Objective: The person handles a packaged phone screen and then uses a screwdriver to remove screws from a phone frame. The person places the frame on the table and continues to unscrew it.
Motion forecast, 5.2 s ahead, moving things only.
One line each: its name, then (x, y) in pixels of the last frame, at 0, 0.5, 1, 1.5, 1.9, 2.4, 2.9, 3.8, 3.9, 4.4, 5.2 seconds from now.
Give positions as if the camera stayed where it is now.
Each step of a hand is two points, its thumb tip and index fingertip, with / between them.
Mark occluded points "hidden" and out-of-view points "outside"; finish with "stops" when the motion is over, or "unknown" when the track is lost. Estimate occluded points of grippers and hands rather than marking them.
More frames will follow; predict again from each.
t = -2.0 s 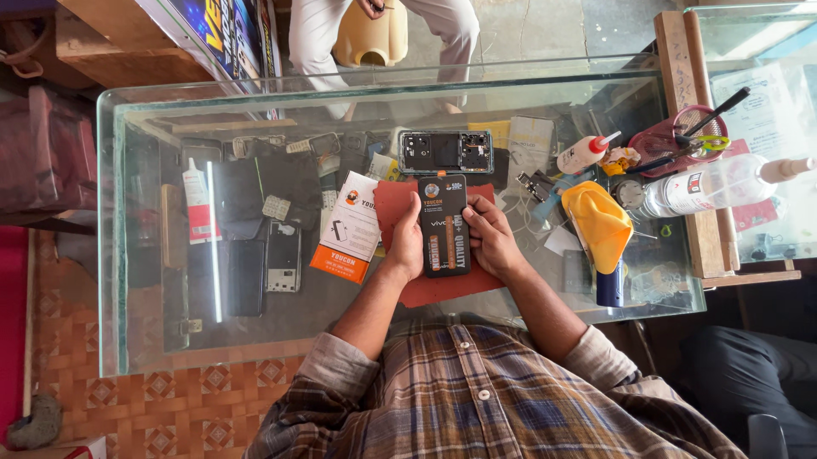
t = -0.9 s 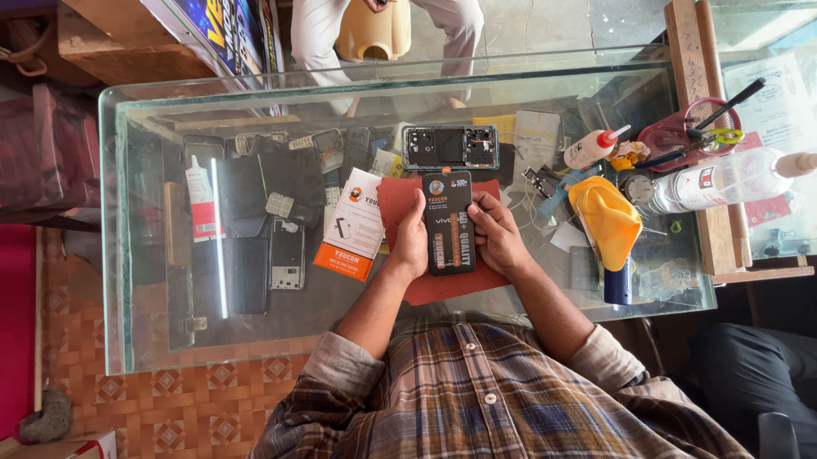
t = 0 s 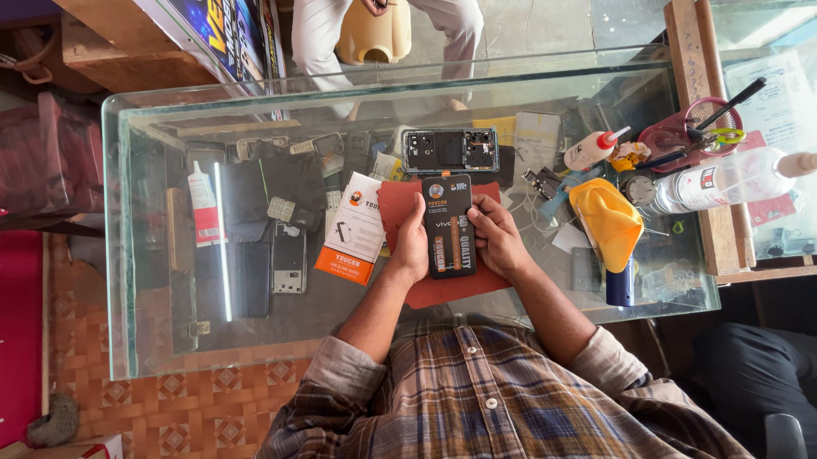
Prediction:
left hand: (417, 193)/(456, 198) (417, 194)/(456, 198) (417, 195)/(455, 198) (417, 195)/(456, 199) (417, 193)/(455, 196) (416, 192)/(461, 203) (413, 194)/(458, 200) (409, 193)/(457, 198) (408, 194)/(459, 199) (411, 196)/(472, 210) (418, 196)/(477, 215)
right hand: (470, 206)/(462, 199) (472, 207)/(462, 200) (471, 208)/(462, 200) (471, 208)/(463, 202) (470, 207)/(464, 201) (473, 206)/(461, 199) (467, 214)/(459, 201) (452, 230)/(454, 202) (442, 241)/(452, 199) (480, 173)/(455, 202) (490, 177)/(466, 201)

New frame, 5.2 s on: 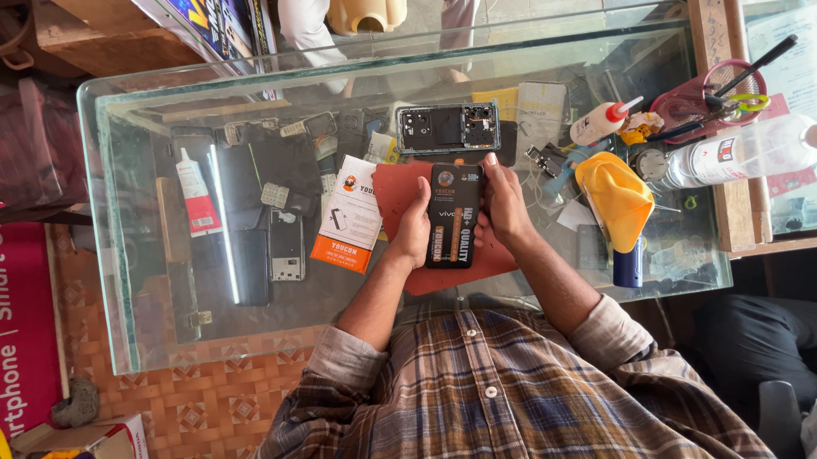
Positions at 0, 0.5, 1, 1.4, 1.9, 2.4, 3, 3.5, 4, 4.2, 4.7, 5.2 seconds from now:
left hand: (416, 178)/(478, 195) (403, 174)/(450, 176) stops
right hand: (492, 154)/(467, 181) (482, 191)/(461, 176) (478, 183)/(461, 175) stops

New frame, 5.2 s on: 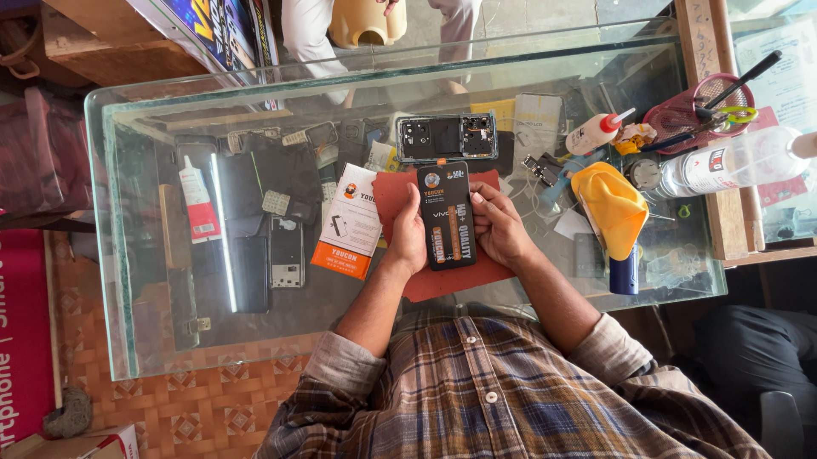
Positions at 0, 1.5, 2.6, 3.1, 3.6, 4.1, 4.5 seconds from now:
black packaged phone screen: (447, 215) (448, 215) (372, 220) (374, 221) (392, 219) (376, 216) (368, 215)
blue cylindrical electric screwdriver tool: (623, 268) (623, 268) hidden (653, 249) (675, 230) (740, 239) (754, 238)
yellow cloth: (611, 207) (611, 207) (611, 207) (611, 207) (620, 204) (633, 220) (627, 227)
left hand: (409, 183)/(450, 183) (412, 181)/(454, 182) (375, 213)/(372, 195) (363, 202)/(358, 186) (384, 206)/(377, 187) (362, 202)/(354, 183) (363, 201)/(340, 181)
right hand: (475, 193)/(459, 187) (471, 190)/(461, 189) (557, 239)/(549, 242) (635, 258)/(656, 270) (649, 254)/(696, 234) (695, 250)/(752, 253) (745, 244)/(742, 231)

